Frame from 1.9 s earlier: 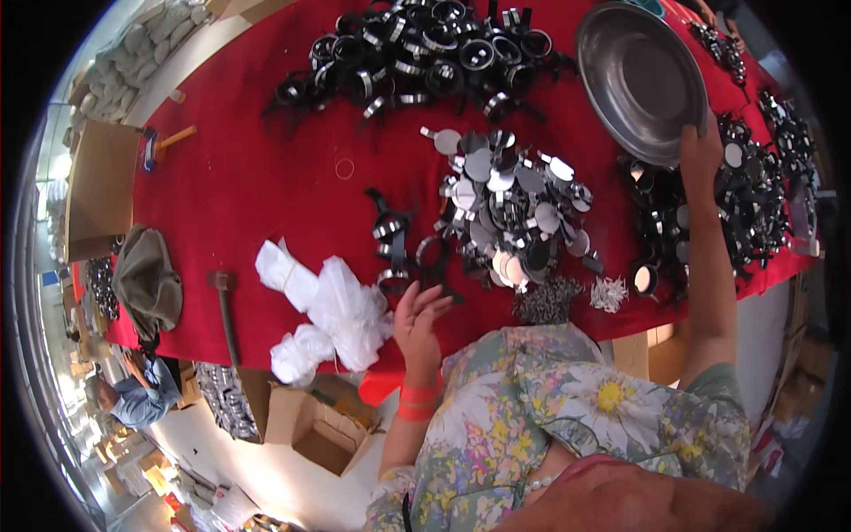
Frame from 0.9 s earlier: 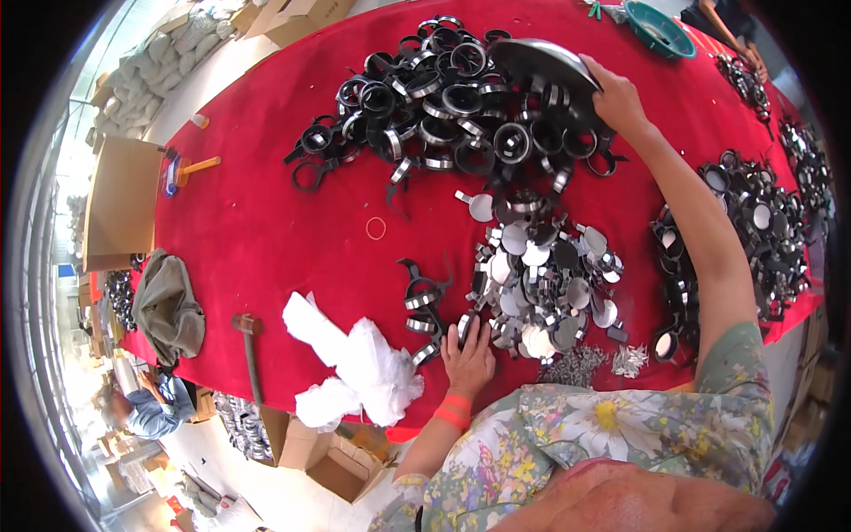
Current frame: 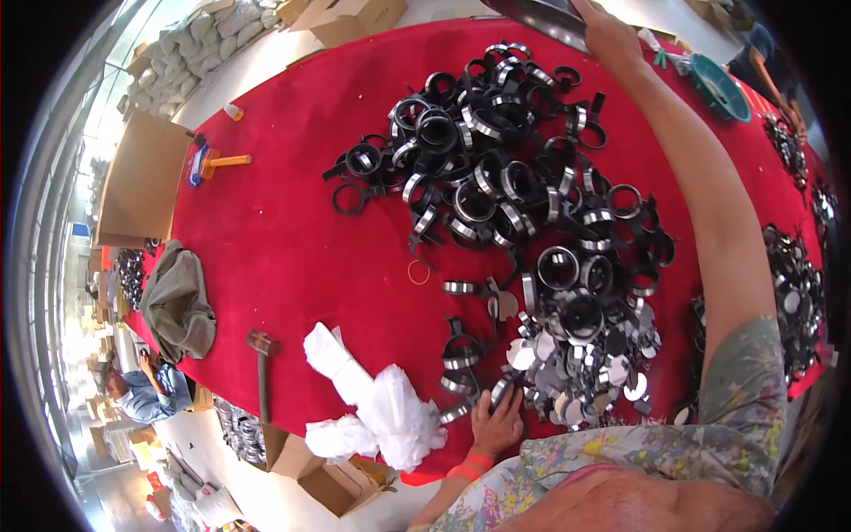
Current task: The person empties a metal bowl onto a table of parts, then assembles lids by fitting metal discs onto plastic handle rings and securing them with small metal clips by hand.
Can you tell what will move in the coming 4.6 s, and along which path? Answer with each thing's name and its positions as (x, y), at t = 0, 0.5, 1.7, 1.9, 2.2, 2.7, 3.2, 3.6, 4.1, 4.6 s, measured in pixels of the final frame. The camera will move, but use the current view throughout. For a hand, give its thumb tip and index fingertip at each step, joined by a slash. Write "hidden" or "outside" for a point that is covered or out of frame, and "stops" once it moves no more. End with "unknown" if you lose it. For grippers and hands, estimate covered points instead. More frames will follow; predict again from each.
shiny metal bowl: (539, 16) hidden (538, 275) (467, 120) (423, 66) (390, 142) (479, 219) (489, 191) (360, 148) (396, 289)
pile of black handle rings with steel bands: (505, 180) (496, 188) (531, 322) (523, 314) (523, 314) (512, 318) (511, 336) (488, 334) (488, 334) (518, 337)
left hand: (514, 414)/(520, 392) (516, 427)/(521, 409) (521, 398)/(509, 380) (523, 401)/(514, 385) (526, 414)/(521, 408) (532, 423)/(529, 410) (524, 402)/(516, 392) (525, 414)/(516, 403) (526, 417)/(517, 406) (522, 408)/(512, 392)
right hand: (590, 24)/outside (518, 40)/(497, 22) (611, 256)/(570, 242) (561, 105)/(515, 80) (457, 39)/(439, 24) (422, 122)/(394, 110) (533, 209)/(482, 197) (571, 135)/(498, 130) (386, 132)/(365, 121) (441, 269)/(390, 280)

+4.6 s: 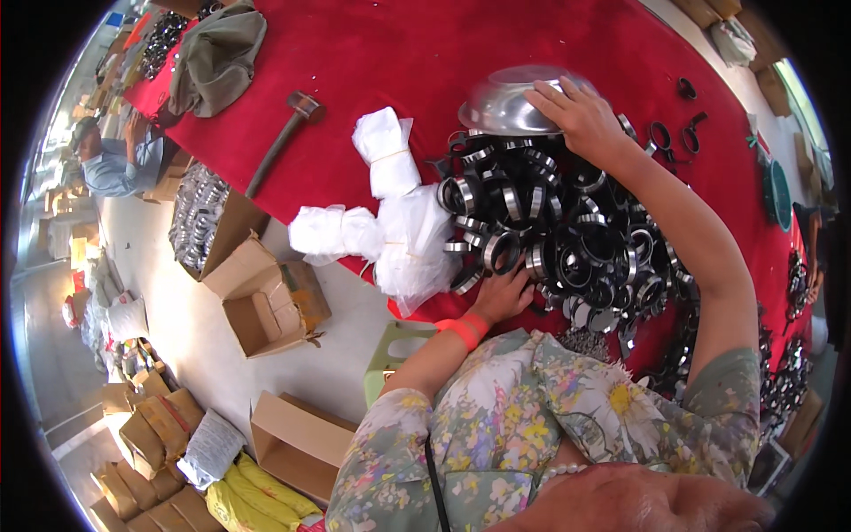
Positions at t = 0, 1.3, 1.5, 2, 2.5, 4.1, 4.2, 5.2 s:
shiny metal bowl: (523, 102) (714, 81) (705, 87) (692, 179) (708, 155) (732, 237) (734, 236) (721, 226)
pile of black handle rings with steel bands: (565, 219) (556, 239) (556, 239) (564, 225) (574, 232) stops
red fabric tote bag: (415, 314) (426, 348) (426, 348) hidden hidden (424, 311) stops
left hand: (531, 289)/(531, 267) (471, 338)/(477, 323) (470, 335)/(479, 321) (489, 321)/(492, 301) (492, 309)/(496, 295) (499, 291)/(508, 272) (498, 291)/(508, 273) (502, 302)/(512, 280)
right hand: (567, 114)/(531, 90) (735, 109)/(735, 92) (722, 117)/(720, 89) (713, 222)/(712, 190) (738, 195)/(743, 166) (746, 278)/(761, 255) (749, 275)/(764, 254) (748, 264)/(757, 241)

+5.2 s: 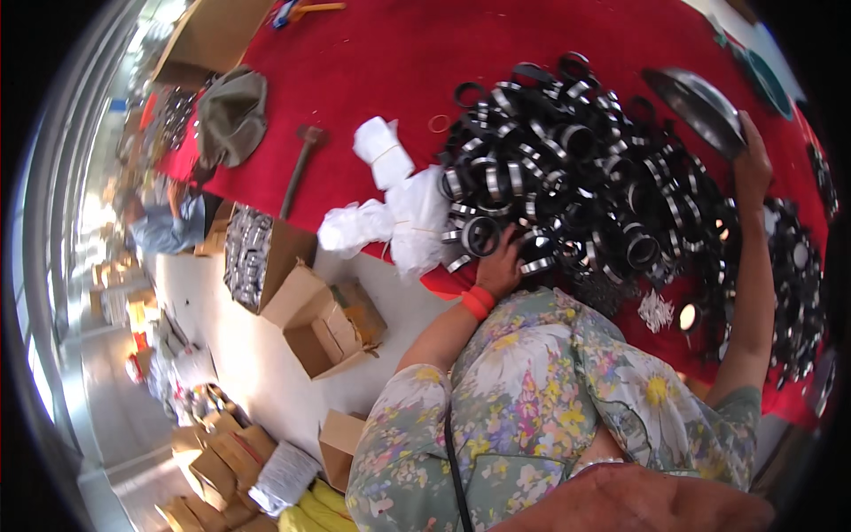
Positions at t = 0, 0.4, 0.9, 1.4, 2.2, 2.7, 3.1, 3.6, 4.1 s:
shiny metal bowl: (697, 110) (479, 68) (401, 69) stops
red fabric tote bag: (445, 285) (449, 287) (454, 287) (467, 295) (491, 308) hidden hidden hidden hidden
left hand: (519, 263)/(521, 237) (532, 263)/(531, 239) (536, 266)/(536, 244) (522, 267)/(522, 241) (513, 258)/(509, 233) (499, 291)/(498, 270) (486, 290)/(487, 275) (469, 277)/(473, 265) (485, 263)/(482, 245)
right hand: (747, 142)/(742, 111) (539, 65)/(539, 66) (430, 130)/(423, 131) (722, 352)/(641, 383) (585, 375)/(576, 376) (543, 354)/(540, 348) (564, 421)/(548, 407) (520, 361)/(520, 352) (511, 324)/(513, 316)

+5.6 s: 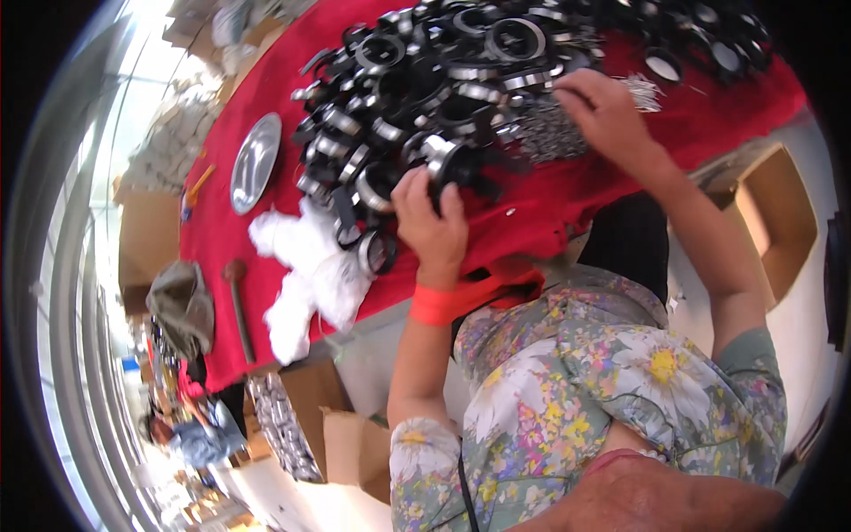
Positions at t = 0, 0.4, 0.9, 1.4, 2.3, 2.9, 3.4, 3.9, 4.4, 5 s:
pile of black handle rings with steel bands: (425, 100) (425, 100) (425, 100) (425, 100) (431, 76) (436, 76) (442, 71) (428, 92) (433, 102) (420, 108)
black handle ring with steel band: (445, 165) (447, 177) (456, 143) (442, 145) (448, 143) stops
red fabric tote bag: (499, 286) (519, 268) (511, 269) (516, 251) (487, 248) (506, 235) (505, 242) (483, 240) (499, 241) (502, 244)
left hand: (449, 188)/(424, 172) (435, 191)/(414, 172) (436, 148)/(432, 134) (463, 156)/(474, 137) (480, 160)/(492, 141) (480, 161)/(491, 141) (478, 163)/(489, 143) (486, 163)/(495, 144) (488, 157)/(501, 141) (479, 159)/(488, 138)
right hand: (562, 100)/(561, 88) (566, 111)/(571, 102) (659, 69)/(660, 55) (625, 12)/(628, 3) (526, 1)/outside (453, 13)/(461, 2) outside outside outside (459, 2)/outside

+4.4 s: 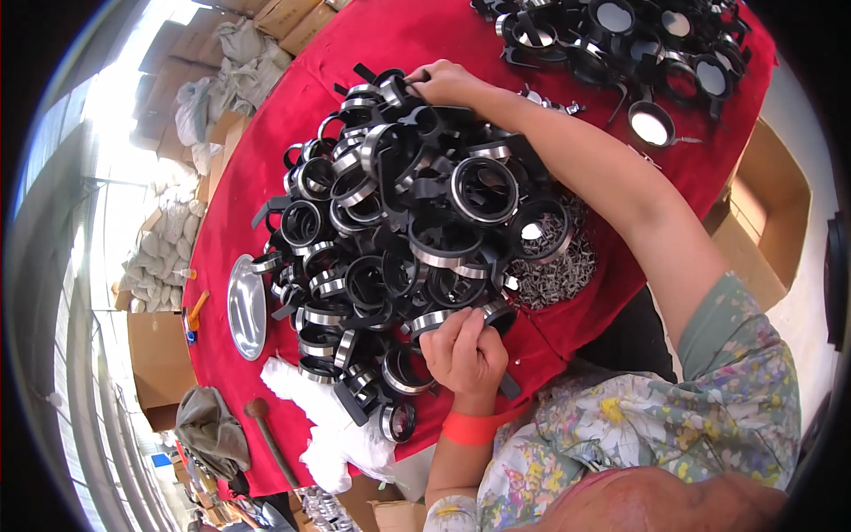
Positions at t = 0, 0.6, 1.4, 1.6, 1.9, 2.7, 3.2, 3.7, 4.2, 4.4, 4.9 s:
pile of black handle rings with steel bands: (399, 233) (387, 241) (381, 248) stops
black handle ring with steel band: (540, 230) (540, 230) (540, 230) (540, 230) (540, 230) (585, 168) (535, 396) (475, 370) (501, 333) (512, 326) (519, 334)
metal lid disc with tab: hidden hidden hidden hidden hidden hidden hidden hidden (569, 109) (577, 135) (515, 329)
red fabric tote bag: (495, 420) (498, 421) (490, 422) (485, 426) (487, 430) (489, 441) (470, 475) (472, 480) (475, 471) (475, 460) (480, 445)
left hand: (470, 322)/(479, 310) (460, 326)/(465, 313) (462, 323)/(469, 310) (463, 324)/(466, 308) (468, 337)/(446, 311) (475, 365)/(450, 359) (546, 387)/(505, 349) (486, 429)/(488, 378) (518, 391)/(505, 343) (547, 375)/(521, 337) (565, 379)/(528, 337)
right hand: (402, 93)/(401, 81) (395, 102)/(394, 74) (528, 41)/(521, 45) (515, 36)/(503, 32) (522, 151)/(500, 129) (616, 144)/(583, 150) (567, 394)/(559, 383) (581, 134)/(586, 123) (598, 116)/(597, 113) (616, 147)/(615, 141) (578, 351)/(564, 355)

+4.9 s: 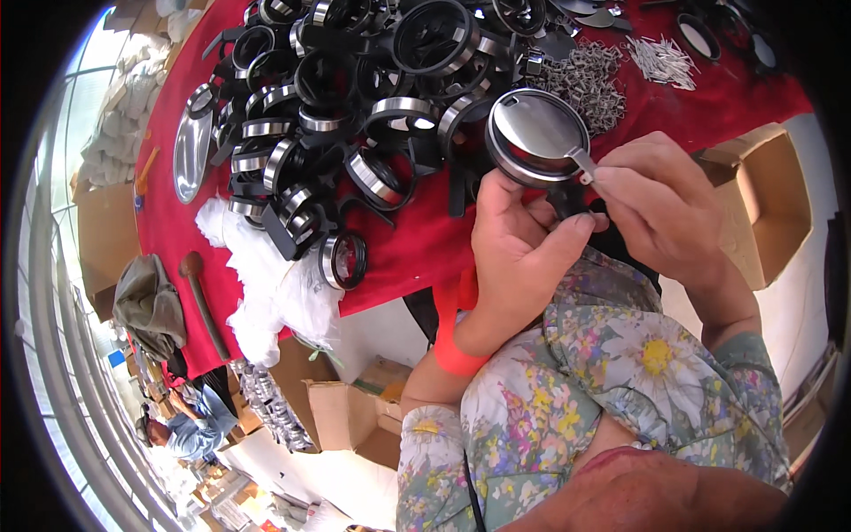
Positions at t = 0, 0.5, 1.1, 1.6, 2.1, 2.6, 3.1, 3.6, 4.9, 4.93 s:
black handle ring with steel band: (536, 144) (533, 171) (522, 182) (537, 205) (544, 218) (586, 249) (493, 315) (400, 391) outside outside
metal lid disc with tab: (539, 126) (531, 159) (524, 175) (550, 208) (544, 221) (599, 258) (499, 322) (416, 406) outside outside
red fabric tote bag: (455, 295) (449, 312) (447, 322) (433, 323) (431, 323) (442, 309) (408, 334) (296, 397) (321, 476) (317, 480)
left hand: (585, 220)/(543, 155) (563, 240)/(535, 183) (541, 232)/(530, 195) (548, 253)/(534, 216) (540, 252)/(511, 218) (447, 340)/(468, 349) (384, 352)/(408, 346) (236, 434)/(239, 412) (353, 379)/(335, 371) (341, 380)/(323, 371)
right hand: (610, 184)/(606, 169) (587, 221)/(579, 210) (580, 239)/(574, 233) (603, 216)/(575, 162) (558, 237)/(542, 207) (600, 272)/(579, 230) (510, 327)/(483, 305) (438, 403)/(391, 370) outside outside

